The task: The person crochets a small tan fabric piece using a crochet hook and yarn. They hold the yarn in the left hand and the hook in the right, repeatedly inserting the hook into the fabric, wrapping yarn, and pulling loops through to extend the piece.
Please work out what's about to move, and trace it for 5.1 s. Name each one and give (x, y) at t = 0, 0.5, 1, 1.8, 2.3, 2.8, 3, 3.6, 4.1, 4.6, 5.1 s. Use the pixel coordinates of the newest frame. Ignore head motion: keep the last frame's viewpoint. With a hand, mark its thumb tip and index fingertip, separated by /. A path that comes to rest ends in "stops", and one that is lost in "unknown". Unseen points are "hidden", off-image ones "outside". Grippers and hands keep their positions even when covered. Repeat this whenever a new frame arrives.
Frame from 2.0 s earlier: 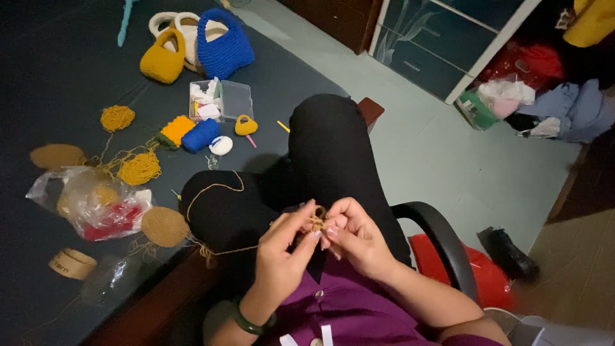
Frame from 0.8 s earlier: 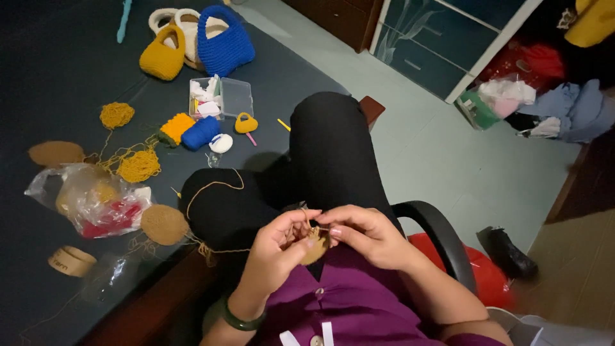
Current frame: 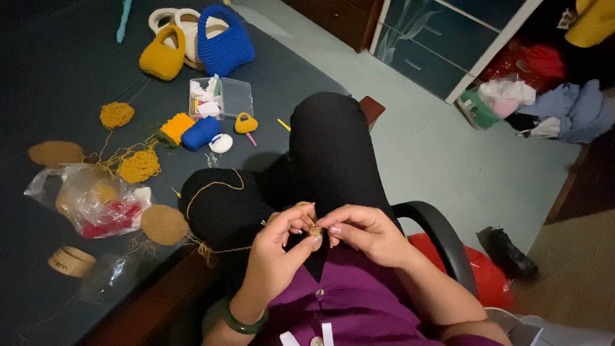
tan crochet piece: (313, 235) (310, 240) (296, 222) (307, 232) (307, 245) (294, 211) (314, 245) (290, 274) (303, 262) (323, 250) (318, 254)
tan yarn strand: (234, 250) (230, 249) (233, 247) (232, 246) (228, 247) (234, 238) stops
left hand: (316, 240)/(313, 207) (309, 237)/(308, 213) (307, 228)/(300, 209) (309, 228)/(299, 202) (302, 233)/(305, 212) (312, 223)/(322, 208) (314, 233)/(307, 200) (305, 248)/(324, 225) (306, 242)/(315, 214) (319, 243)/(318, 209) (311, 243)/(317, 211)
right hand: (334, 230)/(320, 225) (348, 229)/(320, 233) (336, 229)/(316, 226) (326, 228)/(313, 221) (327, 229)/(312, 221) (327, 226)/(321, 221) (330, 228)/(330, 212) (336, 234)/(334, 210) (335, 232)/(321, 222) (335, 230)/(317, 228) (336, 231)/(322, 229)

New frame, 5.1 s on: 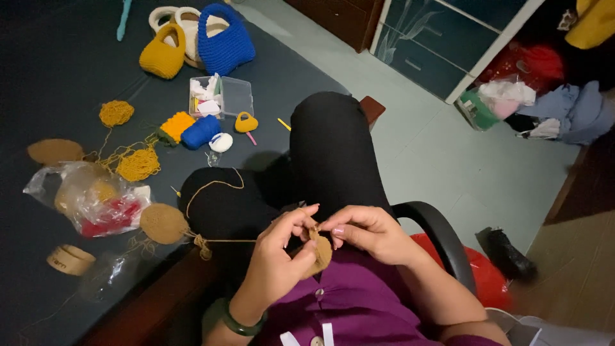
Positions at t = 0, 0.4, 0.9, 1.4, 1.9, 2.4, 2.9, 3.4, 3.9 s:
tan crochet piece: (319, 254) (314, 257) (312, 253) (303, 226) (315, 218) (310, 221) (307, 245) (312, 242) (306, 261)
left hand: (312, 243)/(318, 210) (314, 237)/(315, 211) (307, 238)/(309, 210) (302, 225)/(301, 204) (311, 225)/(306, 209) (307, 228)/(299, 202) (298, 235)/(306, 216) (307, 237)/(314, 207) (311, 240)/(312, 203)
right hand: (336, 231)/(322, 229) (337, 228)/(321, 223) (341, 232)/(316, 233) (330, 230)/(310, 223) (326, 227)/(322, 226) (325, 232)/(312, 224) (333, 231)/(310, 225) (331, 230)/(312, 224) (332, 226)/(330, 208)

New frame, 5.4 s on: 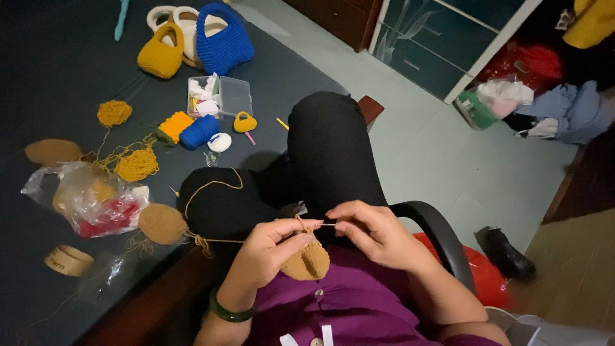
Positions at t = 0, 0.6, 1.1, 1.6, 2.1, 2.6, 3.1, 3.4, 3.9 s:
tan crochet piece: (307, 260) (305, 267) (304, 267) (303, 270) (304, 267) (308, 255) (318, 245) (320, 253) (323, 259)
crochet hook with yellow handle: (329, 225) (325, 235) (326, 239) (326, 241) (324, 238) (322, 227) (321, 225) (322, 224) hidden
left hand: (309, 237)/(321, 224) (313, 242)/(316, 251) (316, 244)/(314, 252) (314, 247)/(315, 254) (316, 245)/(313, 254) (311, 232)/(314, 213) (311, 234)/(316, 205) (310, 236)/(311, 204) (311, 235)/(315, 213)
right hand: (341, 227)/(329, 216) (341, 234)/(315, 229) (341, 237)/(314, 235) (338, 240)/(314, 240) (334, 237)/(313, 238) (330, 228)/(314, 224) (332, 227)/(318, 222) (331, 226)/(316, 217) (347, 232)/(318, 230)

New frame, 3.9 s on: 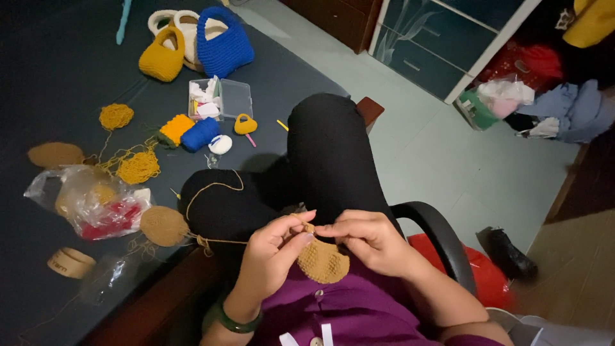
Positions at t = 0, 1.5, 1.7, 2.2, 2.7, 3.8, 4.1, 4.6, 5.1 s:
tan crochet piece: (323, 260) (328, 258) (328, 256) (327, 255) (328, 252) (322, 258) (317, 255) (304, 267) (304, 274)
left hand: (310, 236)/(315, 214) (309, 231)/(316, 227) (309, 231)/(314, 230) (308, 229)/(315, 222) (308, 226)/(318, 219) (308, 226)/(313, 233) (302, 225)/(307, 229) (296, 230)/(313, 209) (298, 235)/(319, 214)
right hand: (347, 233)/(318, 231) (340, 230)/(320, 228) (345, 230)/(320, 227) (344, 229)/(320, 225) (336, 228)/(321, 224) (331, 225)/(316, 218) (330, 225)/(311, 214) (329, 230)/(307, 221) (331, 227)/(321, 228)

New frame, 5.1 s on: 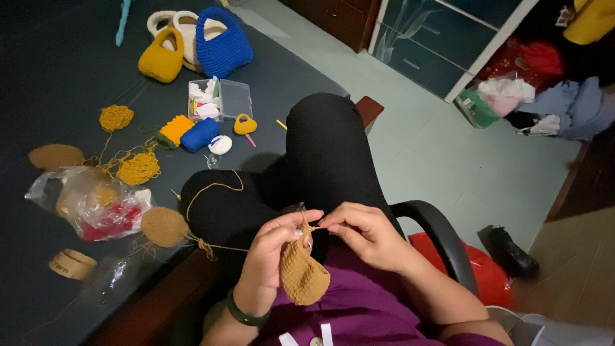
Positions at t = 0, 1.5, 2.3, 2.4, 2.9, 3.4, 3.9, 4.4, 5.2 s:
tan crochet piece: (304, 274) (303, 284) (316, 264) (322, 254) (319, 263) (319, 253) (313, 279) (294, 282) (326, 259)
crochet hook with yellow handle: (320, 228) (329, 233) (329, 229) (327, 225) (322, 227) (320, 225) (326, 228) (325, 227) (344, 229)
left hand: (297, 235)/(319, 214) (301, 240)/(327, 219) (311, 236)/(321, 219) (315, 238)/(318, 237) (320, 237)/(322, 239) (315, 234)/(322, 208) (317, 241)/(316, 200) (301, 239)/(312, 202) (326, 242)/(327, 247)
right hand: (330, 227)/(320, 228) (338, 230)/(330, 233) (340, 228)/(332, 228) (336, 225)/(326, 220) (332, 226)/(319, 226) (334, 226)/(326, 229) (335, 229)/(337, 213) (339, 227)/(338, 211) (349, 219)/(353, 228)

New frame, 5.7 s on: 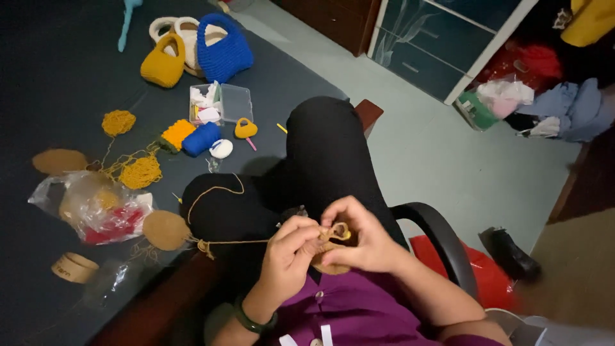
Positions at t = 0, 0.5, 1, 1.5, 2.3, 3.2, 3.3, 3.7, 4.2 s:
tan crochet piece: (332, 256) (321, 251) (322, 257) (324, 254) (306, 258) (315, 242) (315, 249) (311, 256) (312, 259)
crochet hook with yellow handle: (345, 234) (342, 244) (342, 245) (343, 240) (318, 225) (320, 224) (320, 228) hidden hidden
tan yarn strand: (239, 242) (290, 217) (267, 216) (276, 205) (228, 241) (232, 240) (232, 239) (229, 241) (232, 249)
left hand: (318, 238)/(324, 236) (276, 217)/(285, 199) (229, 211)/(241, 190) (251, 205)/(243, 200) (306, 229)/(305, 233) (310, 234)/(310, 232) (306, 233)/(306, 234) (304, 237)/(299, 243) (323, 246)/(322, 237)
right hand: (324, 260)/(329, 221) (316, 255)/(315, 232) (317, 258)/(314, 235) (318, 252)/(320, 233) (333, 227)/(316, 203) (333, 228)/(318, 217) (333, 234)/(314, 218) (337, 237)/(306, 230) (330, 240)/(315, 234)

